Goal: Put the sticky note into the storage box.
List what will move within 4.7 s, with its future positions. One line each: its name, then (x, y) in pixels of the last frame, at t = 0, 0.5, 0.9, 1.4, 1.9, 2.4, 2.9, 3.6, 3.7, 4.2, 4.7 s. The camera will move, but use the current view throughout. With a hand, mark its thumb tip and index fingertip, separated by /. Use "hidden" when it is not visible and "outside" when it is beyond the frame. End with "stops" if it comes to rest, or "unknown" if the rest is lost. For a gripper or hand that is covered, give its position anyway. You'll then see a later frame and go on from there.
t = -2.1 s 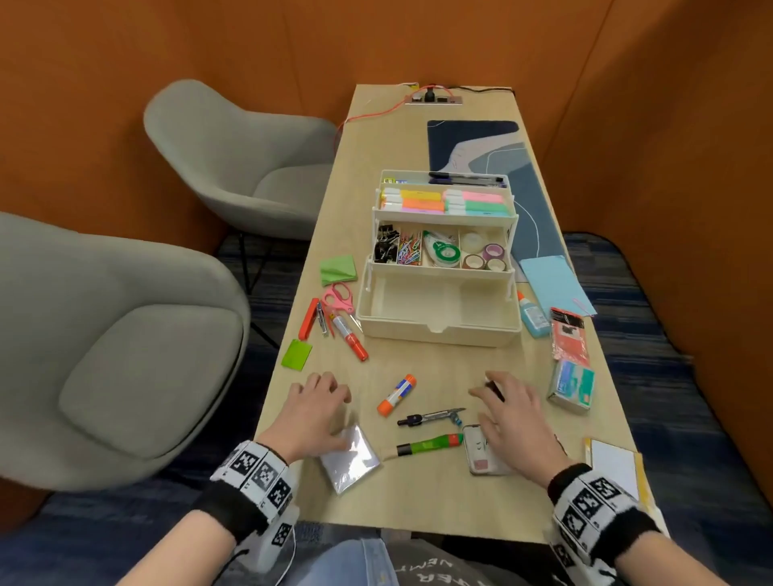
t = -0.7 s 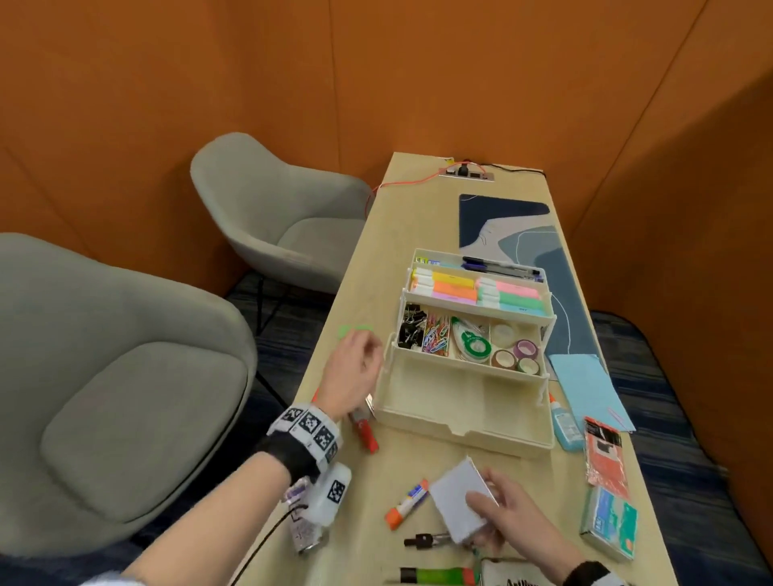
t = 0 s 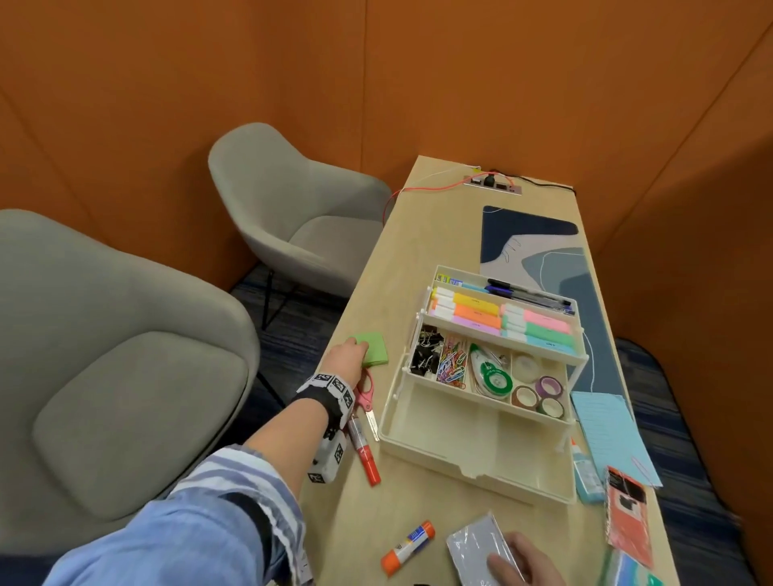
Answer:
white sticky note pad in shiny wrap: (481, 553) (479, 532) (477, 514) (475, 491) (518, 481) (503, 507) (465, 510) (540, 556) (535, 548) (531, 535) (464, 493)
light green sticky note pad: (371, 349) (360, 340) (349, 331) (333, 318) (477, 455) (498, 457) (452, 457) hidden hidden hidden hidden
white and yellow sticky note pack: outside outside outside outside outside outside outside (588, 551) (580, 548) hidden hidden

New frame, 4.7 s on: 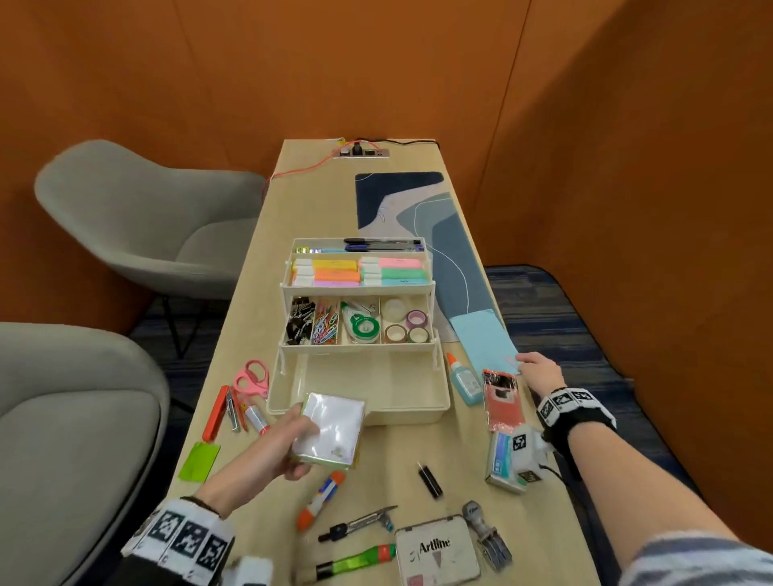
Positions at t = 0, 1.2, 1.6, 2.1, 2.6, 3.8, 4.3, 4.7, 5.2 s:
white sticky note pad in shiny wrap: (331, 429) (258, 434) (228, 446) (232, 442) (259, 425) (375, 372) (370, 371) (351, 375) (369, 365)
light blue lined sticky note pad: (487, 341) (426, 346) (363, 373) (352, 384) (349, 380) (277, 372) stops
small teal and white box: (504, 460) (504, 460) (504, 460) (504, 460) (504, 460) (502, 449) (470, 397) (370, 372) (334, 372)
left hand: (318, 430)/(318, 427) (265, 427)/(273, 423) (234, 441)/(241, 442) (239, 440)/(250, 430) (266, 421)/(272, 415) (370, 374)/(367, 374) (363, 377)/(351, 374) (333, 359)/(334, 373) (329, 364)/(316, 373)
right hand: (514, 363)/(512, 361) (475, 343)/(468, 341) (422, 375)/(415, 361) (402, 375)/(398, 366) (363, 379)/(386, 391) (481, 461)/(512, 421) (473, 392)/(488, 383) (372, 377)/(383, 371) (357, 379)/(355, 375)

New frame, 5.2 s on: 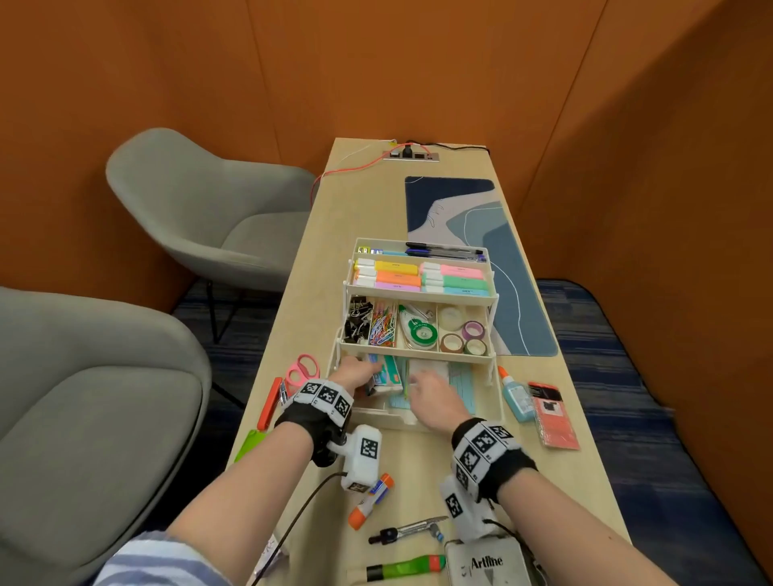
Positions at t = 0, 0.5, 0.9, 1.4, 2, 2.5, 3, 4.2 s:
white sticky note pad in shiny wrap: (426, 372) (420, 375) (422, 375) (426, 378) (409, 373) (418, 377) stops
Artline stamp pad tin: (487, 565) (487, 565) (487, 565) (487, 565) (487, 565) (487, 565) (487, 565) (466, 508)
left hand: (381, 367)/(365, 374) (377, 373)/(376, 374) (410, 384)/(375, 360) (386, 384)/(365, 367) (394, 388)/(371, 373) (405, 398)/(381, 363) (405, 396)/(392, 361) (342, 452)/(350, 445)
right hand: (414, 386)/(409, 381) (433, 395)/(426, 392) (435, 392)/(443, 368) (450, 391)/(459, 375) (424, 387)/(433, 369) (460, 396)/(458, 392) (462, 400)/(456, 387) (453, 544)/(454, 475)

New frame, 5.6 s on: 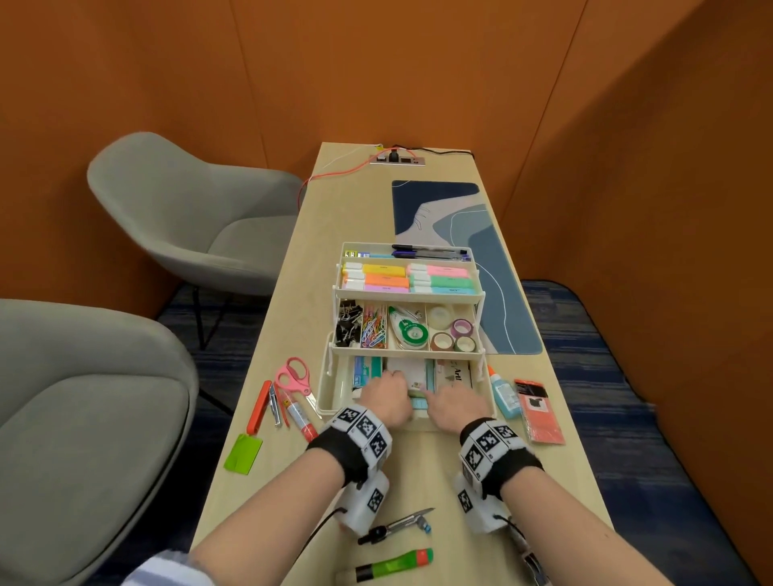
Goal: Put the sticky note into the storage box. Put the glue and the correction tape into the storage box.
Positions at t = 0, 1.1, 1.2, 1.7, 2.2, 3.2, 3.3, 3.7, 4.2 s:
flat red packet with brown back: (539, 411) (539, 411) (539, 411) (539, 411) (539, 411) (539, 411) (539, 411) (536, 401) (514, 413)
left hand: (402, 394)/(400, 382) (412, 388)/(402, 373) (410, 386)/(404, 371) (361, 393)/(357, 372) (372, 382)/(361, 372) (370, 474)/(382, 472) (368, 479)/(378, 479) (410, 419)/(421, 418) (451, 388)/(443, 390)
right hand: (428, 389)/(442, 395) (428, 391)/(422, 391) (426, 389)/(421, 385) (391, 396)/(385, 400) (396, 393)/(385, 397) (557, 509)/(542, 486) (541, 487)/(529, 467) (551, 450)/(549, 415) (548, 433)/(537, 408)

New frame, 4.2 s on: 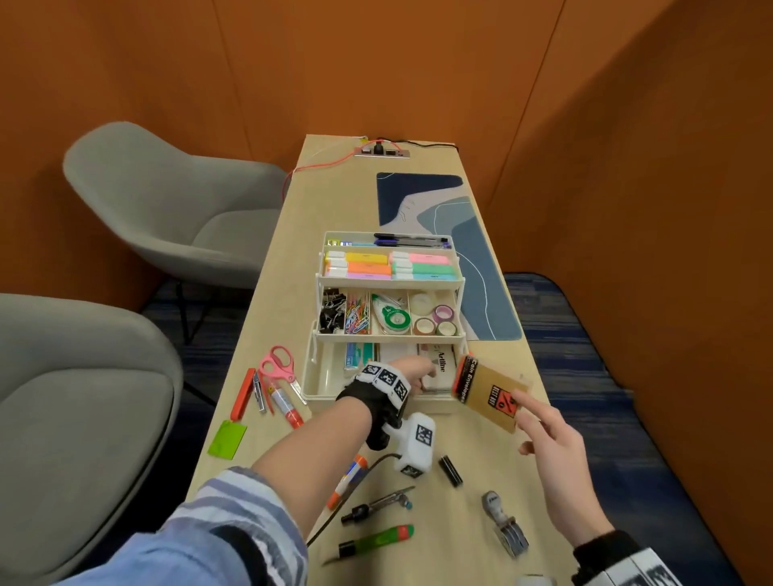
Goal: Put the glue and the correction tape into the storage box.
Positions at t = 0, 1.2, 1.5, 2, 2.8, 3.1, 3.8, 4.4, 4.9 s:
Artline stamp pad tin: (440, 366) (389, 362) (382, 367) (388, 368) (426, 364) (445, 365) (434, 372) stops
flat red packet with brown back: (490, 393) (437, 370) (434, 360) (431, 367) (444, 351) hidden hidden hidden hidden
blue glue bottle with orange tip: (485, 378) (485, 378) (485, 378) (485, 378) (485, 378) (485, 378) (478, 375) (515, 414) (427, 386)
left hand: (432, 372)/(425, 375) (379, 370)/(384, 363) (369, 377)/(367, 370) (374, 377)/(372, 369) (418, 371)/(415, 364) (433, 369)/(433, 367) (379, 402)/(387, 409) (340, 398)/(351, 396) (360, 359)/(350, 358)
right hand: (521, 409)/(511, 386) (442, 378)/(444, 365) (432, 369)/(443, 351) (440, 366)/(444, 376) (456, 401)/(449, 393) (479, 430)/(469, 420) (488, 387)/(478, 355) (508, 417)/(518, 381) (421, 390)/(421, 387)

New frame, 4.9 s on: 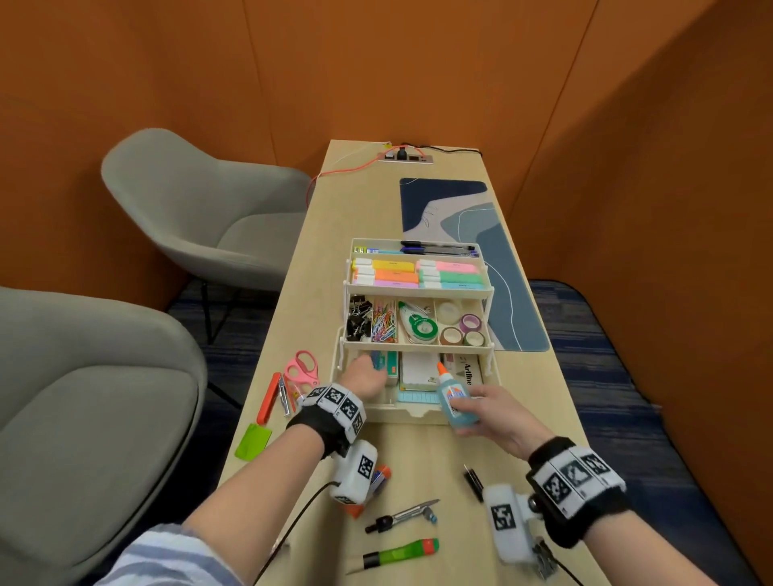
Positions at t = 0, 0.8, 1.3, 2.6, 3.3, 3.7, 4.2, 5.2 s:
blue glue bottle with orange tip: (454, 398) (445, 363) (446, 365) (459, 363) (459, 363) (459, 363) (459, 363) hidden
orange glue stick: (372, 488) (372, 488) (372, 488) (377, 488) (311, 427) (299, 444) (235, 491) (451, 360)
small purple and white box: (263, 550) (263, 550) (263, 550) (263, 550) (263, 550) (263, 550) (263, 550) (474, 387)
left hand: (385, 367)/(374, 365) (345, 421)/(357, 409) (348, 445)/(362, 440) (377, 486)/(368, 464) (303, 430)/(316, 399) (313, 438)/(315, 436) (276, 510)/(251, 476) (487, 364)/(458, 368)
right hand: (448, 402)/(448, 398) (466, 373)/(459, 374) (464, 371)/(458, 374) (476, 487)/(460, 459) (430, 510)/(422, 512) (430, 553)/(415, 547) (410, 525)/(397, 523) (467, 399)/(474, 363)

